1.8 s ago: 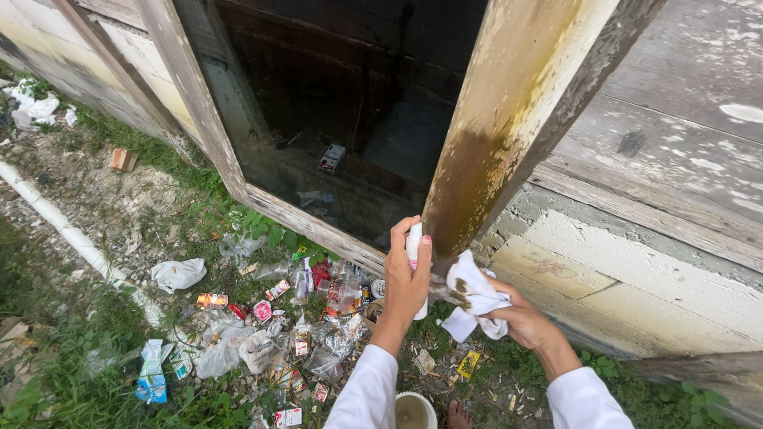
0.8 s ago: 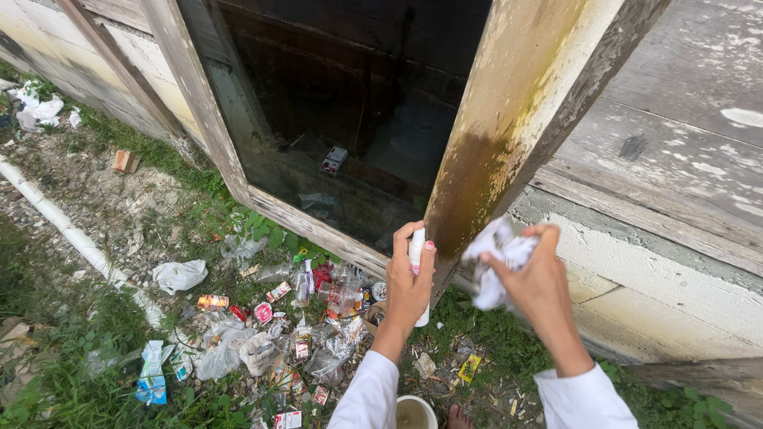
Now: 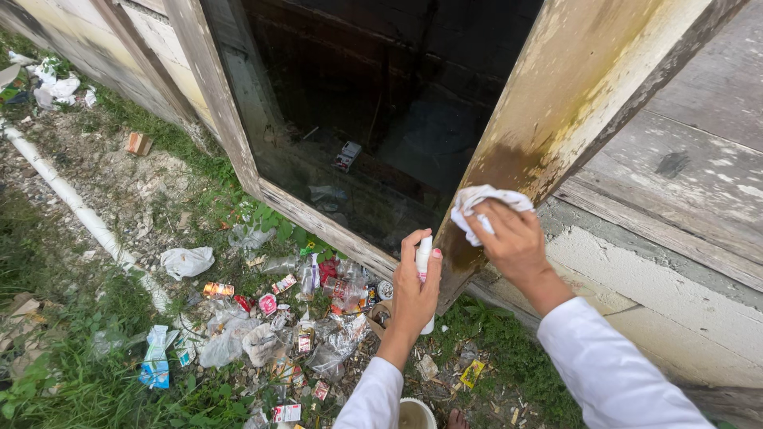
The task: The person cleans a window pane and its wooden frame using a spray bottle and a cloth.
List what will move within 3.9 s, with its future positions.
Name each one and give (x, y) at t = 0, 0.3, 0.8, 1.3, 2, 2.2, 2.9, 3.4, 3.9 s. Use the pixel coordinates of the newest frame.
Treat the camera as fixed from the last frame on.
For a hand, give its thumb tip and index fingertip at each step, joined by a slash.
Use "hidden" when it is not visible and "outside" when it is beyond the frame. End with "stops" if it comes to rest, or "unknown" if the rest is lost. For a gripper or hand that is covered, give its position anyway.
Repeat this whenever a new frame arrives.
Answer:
small white spray bottle: (424, 281) (420, 285) (409, 290) (421, 293) (429, 291) (431, 295) (436, 289) (422, 283) (416, 285)
stained white cloth: (486, 209) (455, 264) (497, 178) (452, 289) (471, 237) (458, 291) (471, 237) (495, 192) (442, 228)
left hand: (436, 251)/(428, 232) (430, 255)/(422, 236) (420, 260)/(413, 240) (431, 261)/(423, 241) (442, 261)/(435, 241) (443, 264)/(437, 244) (450, 258)/(444, 239) (433, 252)/(426, 232) (427, 256)/(419, 235)
right hand: (478, 222)/(467, 209) (458, 279)/(443, 265) (505, 202)/(496, 174) (459, 299)/(445, 288) (477, 266)/(464, 249) (464, 304)/(443, 287) (476, 261)/(462, 243) (485, 222)/(477, 183) (451, 255)/(435, 235)

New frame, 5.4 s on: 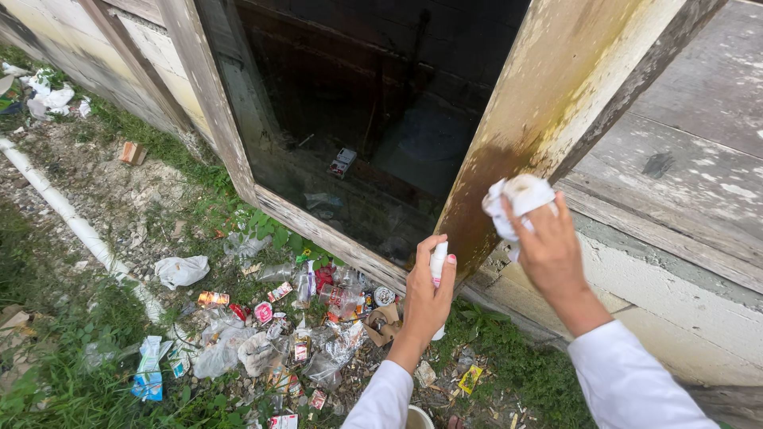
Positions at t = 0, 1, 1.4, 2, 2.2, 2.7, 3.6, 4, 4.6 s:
small white spray bottle: (438, 287) (487, 250) (482, 259) (442, 273) (430, 274) (429, 280) (410, 298) (413, 292) (427, 286)
stained white cloth: (515, 205) (456, 358) (564, 245) (475, 264) (468, 276) (473, 230) (446, 260) (495, 184) (463, 249)
left hand: (450, 257)/(444, 238) (519, 225)/(503, 199) (506, 234)/(495, 212) (462, 245)/(449, 223) (449, 246)/(437, 225) (447, 252)/(435, 232) (426, 271)/(416, 251) (430, 264)/(420, 244) (446, 258)/(436, 236)
right hand: (521, 233)/(504, 207) (480, 373)/(449, 346) (570, 268)/(566, 226) (477, 281)/(462, 268) (480, 290)/(460, 262) (475, 249)/(462, 224) (444, 276)/(438, 262) (508, 198)/(496, 160) (468, 254)/(454, 228)

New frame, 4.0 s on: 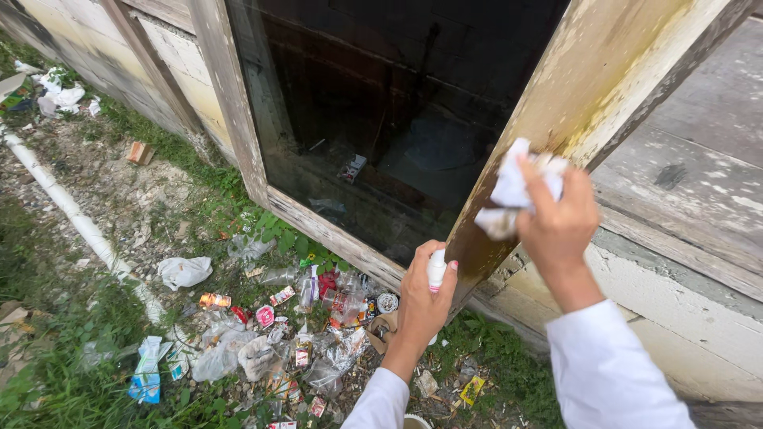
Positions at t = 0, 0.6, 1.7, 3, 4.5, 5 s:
small white spray bottle: (434, 292) (448, 286) (479, 276) (463, 292) (444, 326) (442, 337)
stained white cloth: (517, 188) (482, 252) (548, 188) (483, 304) (546, 227) (471, 309)
left hand: (452, 264)/(441, 245) (468, 259)/(458, 237) (500, 247)/(490, 227) (480, 265)/(472, 249) (458, 299)/(450, 286) (453, 312)/(446, 300)
right hand: (529, 202)/(520, 164) (487, 257)/(474, 231) (540, 209)/(543, 175) (488, 309)/(480, 290) (544, 245)/(542, 215) (485, 329)/(467, 305)

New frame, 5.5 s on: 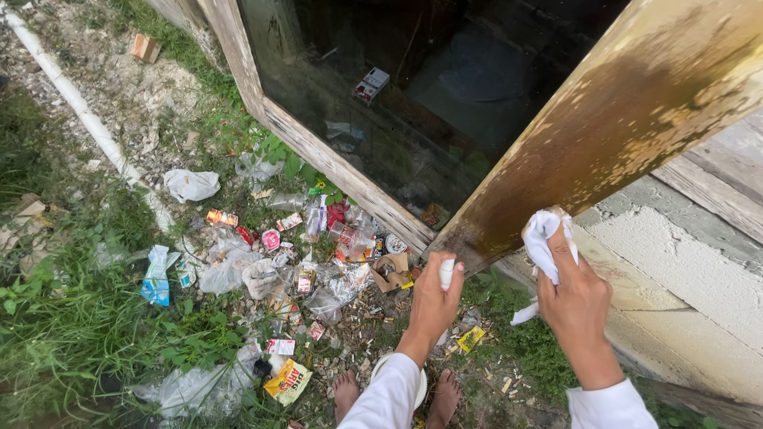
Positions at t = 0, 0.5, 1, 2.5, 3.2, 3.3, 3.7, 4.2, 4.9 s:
small white spray bottle: (445, 296) (443, 292) (437, 300) (429, 314) (429, 316) (428, 320) (441, 313) (428, 322) (442, 305)
stained white cloth: (546, 242) (542, 243) (538, 246) (532, 250) (516, 260) (514, 263) (505, 271) (506, 273) (504, 281)
left hand: (462, 268)/(453, 257) (458, 264)/(449, 251) (451, 268)/(443, 258) (431, 277)/(424, 275) (428, 282)/(423, 279) (429, 284)/(424, 281) (443, 281)/(437, 275) (433, 284)/(426, 281) (451, 273)/(442, 265)
right hand: (543, 261)/(554, 218) (536, 260)/(543, 223) (531, 260)/(535, 230) (524, 262)/(527, 239) (509, 273)/(510, 253) (507, 275)/(508, 255) (498, 287)/(501, 262) (500, 288)/(504, 262) (496, 297)/(502, 268)

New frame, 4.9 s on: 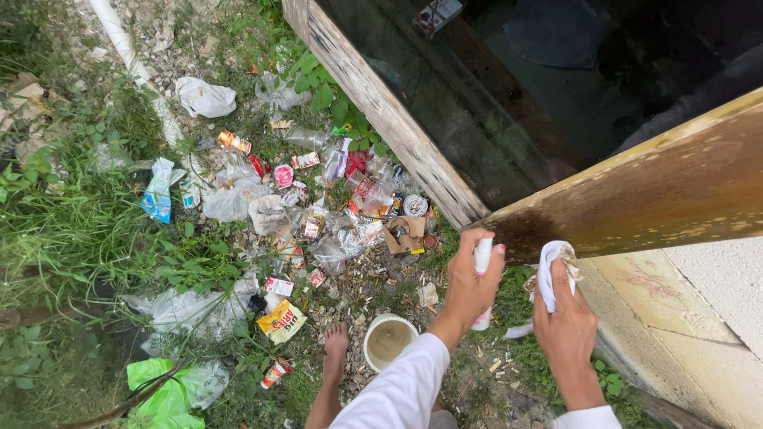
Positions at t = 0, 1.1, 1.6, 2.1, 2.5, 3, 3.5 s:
small white spray bottle: (482, 284) (443, 287) (463, 293) (459, 290) (468, 295) (468, 275) (484, 305)
stained white cloth: (554, 269) (484, 250) (610, 210) (521, 244) (546, 265) (564, 287) (666, 287)
left hand: (500, 249)/(491, 239) (457, 254)/(449, 242) (483, 256)/(473, 243) (477, 255)/(466, 241) (495, 257)/(483, 240) (506, 232)/(485, 200) (545, 272)/(523, 231)
right hand: (539, 284)/(556, 255) (484, 266)/(485, 259) (628, 237)/(624, 230) (533, 262)/(534, 256) (553, 269)/(562, 250) (599, 272)/(580, 268) (667, 280)/(713, 245)

